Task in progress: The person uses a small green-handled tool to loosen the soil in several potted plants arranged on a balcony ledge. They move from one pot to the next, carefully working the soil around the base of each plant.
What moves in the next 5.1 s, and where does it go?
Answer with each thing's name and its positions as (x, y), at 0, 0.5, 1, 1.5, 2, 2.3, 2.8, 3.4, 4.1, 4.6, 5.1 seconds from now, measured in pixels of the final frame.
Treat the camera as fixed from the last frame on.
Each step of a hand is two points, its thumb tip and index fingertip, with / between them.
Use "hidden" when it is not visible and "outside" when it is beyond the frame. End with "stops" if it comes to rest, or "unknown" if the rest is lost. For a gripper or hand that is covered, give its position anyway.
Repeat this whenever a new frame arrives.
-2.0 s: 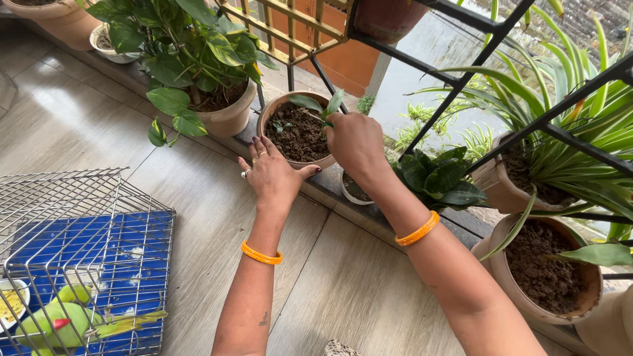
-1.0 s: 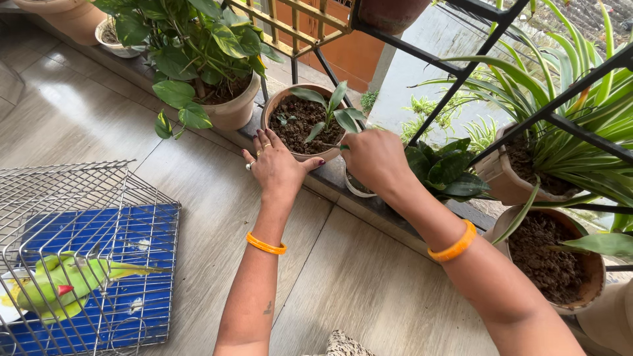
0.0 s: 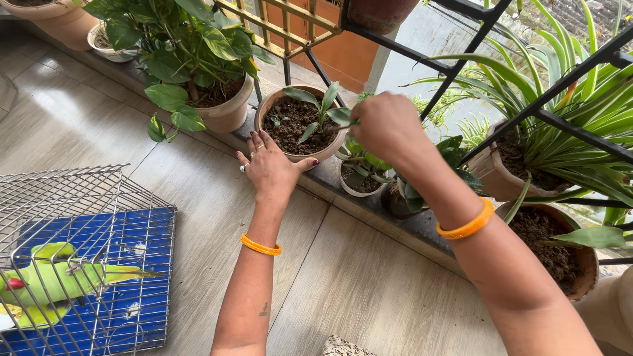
small green-handled digging tool: (348, 125) (360, 120) (358, 128) (347, 126) (352, 126) (348, 127) (358, 140) (363, 149) (365, 154) (316, 141) (311, 127)
left hand: (318, 163)/(256, 129) (318, 163)/(256, 129) (318, 162)/(258, 128) (318, 162)/(258, 127) (319, 162)/(258, 128) (320, 162)/(258, 128) (317, 161)/(259, 128) (310, 163)/(299, 148) (324, 164)/(305, 139) (320, 161)/(255, 127) (320, 160)/(254, 126)
right hand: (359, 133)/(357, 128) (364, 125)/(367, 120) (357, 133)/(360, 125) (348, 132)/(352, 123) (350, 132)/(353, 126) (352, 135)/(357, 128) (361, 147)/(367, 138) (369, 158)/(375, 145) (370, 163)/(377, 148) (322, 149)/(327, 139) (314, 134)/(319, 128)

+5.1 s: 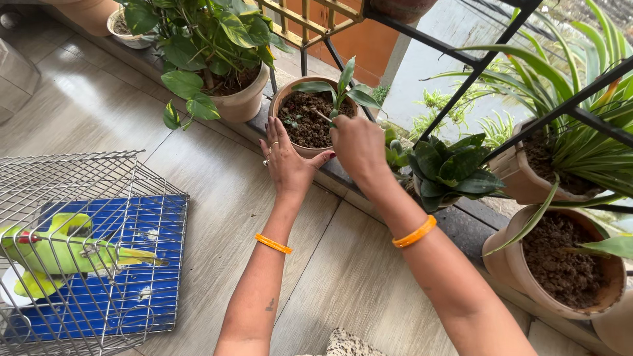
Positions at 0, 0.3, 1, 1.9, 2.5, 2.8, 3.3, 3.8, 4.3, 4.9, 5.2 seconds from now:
small green-handled digging tool: (328, 121) (321, 111) (327, 110) (317, 147) (331, 146) (348, 144) (348, 143) (353, 128) (357, 120) (353, 132) (362, 124)
right hand: (331, 127)/(336, 122) (328, 121)/(332, 112) (334, 124)/(338, 115) (323, 156)/(325, 145) (335, 152)/(337, 144) (354, 149)/(356, 139) (354, 149)/(356, 141) (358, 134)/(356, 125) (362, 128)/(360, 117) (362, 138)/(364, 131) (369, 133)/(370, 125)

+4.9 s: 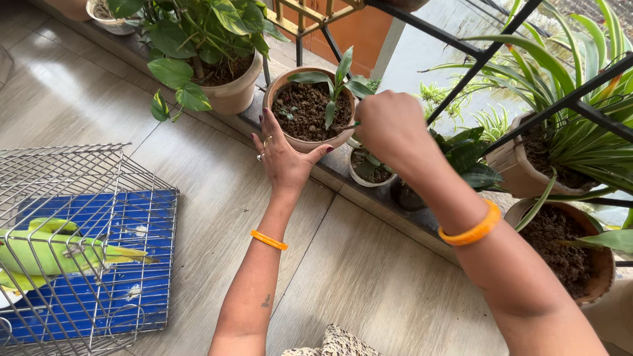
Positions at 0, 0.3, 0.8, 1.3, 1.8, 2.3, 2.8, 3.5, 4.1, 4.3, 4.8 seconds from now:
small green-handled digging tool: (352, 127) (361, 119) (358, 130) (335, 136) (341, 124) (341, 107) (337, 103) (343, 128) (345, 133) (336, 142) (368, 137)
right hand: (361, 133)/(362, 126) (368, 128)/(369, 119) (365, 136)/(365, 126) (340, 144)/(342, 134) (343, 132)/(345, 121) (342, 115)/(346, 107) (340, 112)/(345, 102) (345, 135)/(350, 127) (350, 141)/(355, 132) (338, 149)/(343, 140) (377, 141)/(380, 131)

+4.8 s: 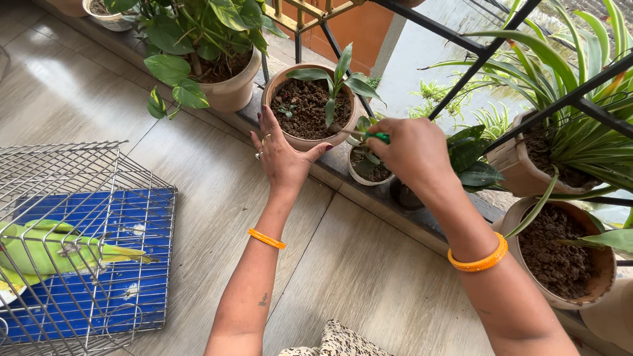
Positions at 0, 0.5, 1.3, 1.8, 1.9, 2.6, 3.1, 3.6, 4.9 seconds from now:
small green-handled digging tool: (364, 134) (359, 96) (348, 121) (362, 106) (357, 100) (361, 117) (354, 122) (356, 134) (319, 109)
right hand: (373, 139)/(375, 129) (365, 105)/(369, 97) (373, 114)/(374, 117) (380, 113)/(380, 111) (373, 109)/(374, 109) (365, 123)/(370, 114) (360, 132)/(363, 124) (363, 141)/(366, 131) (323, 120)/(328, 112)

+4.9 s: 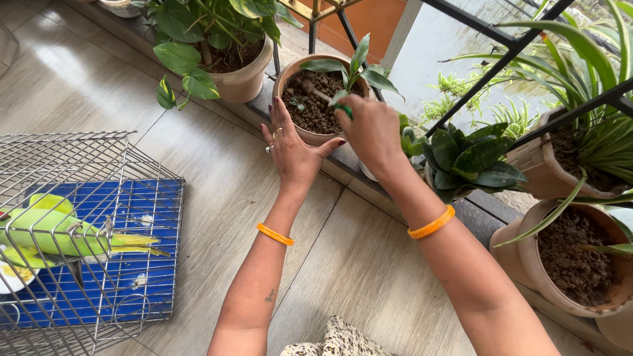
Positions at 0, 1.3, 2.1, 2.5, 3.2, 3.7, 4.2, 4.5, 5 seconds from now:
small green-handled digging tool: (332, 102) (352, 105) (357, 135) (351, 134) (359, 120) (364, 127) (368, 118) (360, 115) (351, 96)
right hand: (336, 113)/(342, 104) (355, 114)/(358, 104) (363, 145)/(366, 137) (353, 139)/(357, 129) (360, 129)/(364, 118) (367, 134)/(371, 123) (369, 128)/(375, 119) (361, 125)/(365, 116) (351, 107)/(357, 97)

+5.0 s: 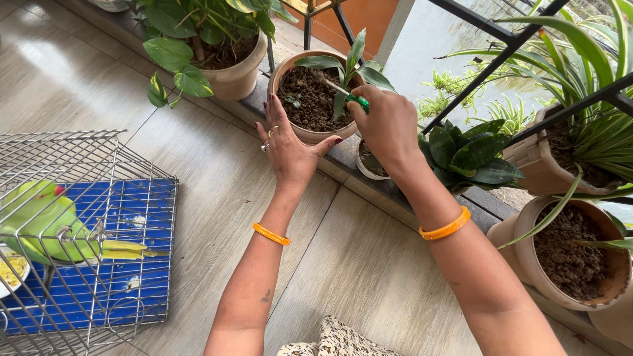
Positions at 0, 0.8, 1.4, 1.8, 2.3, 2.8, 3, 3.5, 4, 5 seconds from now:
small green-handled digging tool: (348, 94) (369, 132) (371, 126) (362, 137) (359, 152) (396, 164) (426, 194) (457, 227) (472, 236) (455, 244)
round tan pot with small seedling: (318, 96) (319, 95) (319, 100) (324, 100) (326, 102) (313, 106) (312, 109) (317, 105) stops
left hand: (343, 142)/(268, 94) (341, 139)/(267, 92) (340, 142)/(269, 96) (343, 143)/(272, 97) (344, 145)/(273, 97) (331, 143)/(261, 102) (329, 144)/(261, 103) (350, 137)/(308, 97) (426, 24)/outside (429, 20)/outside
right hand: (349, 106)/(354, 95) (372, 144)/(378, 130) (377, 142)/(386, 125) (367, 157)/(379, 137) (381, 156)/(378, 153) (400, 182)/(397, 174) (435, 214)/(430, 204) (469, 249)/(461, 237) (485, 261)/(475, 249) (467, 268)/(458, 257)

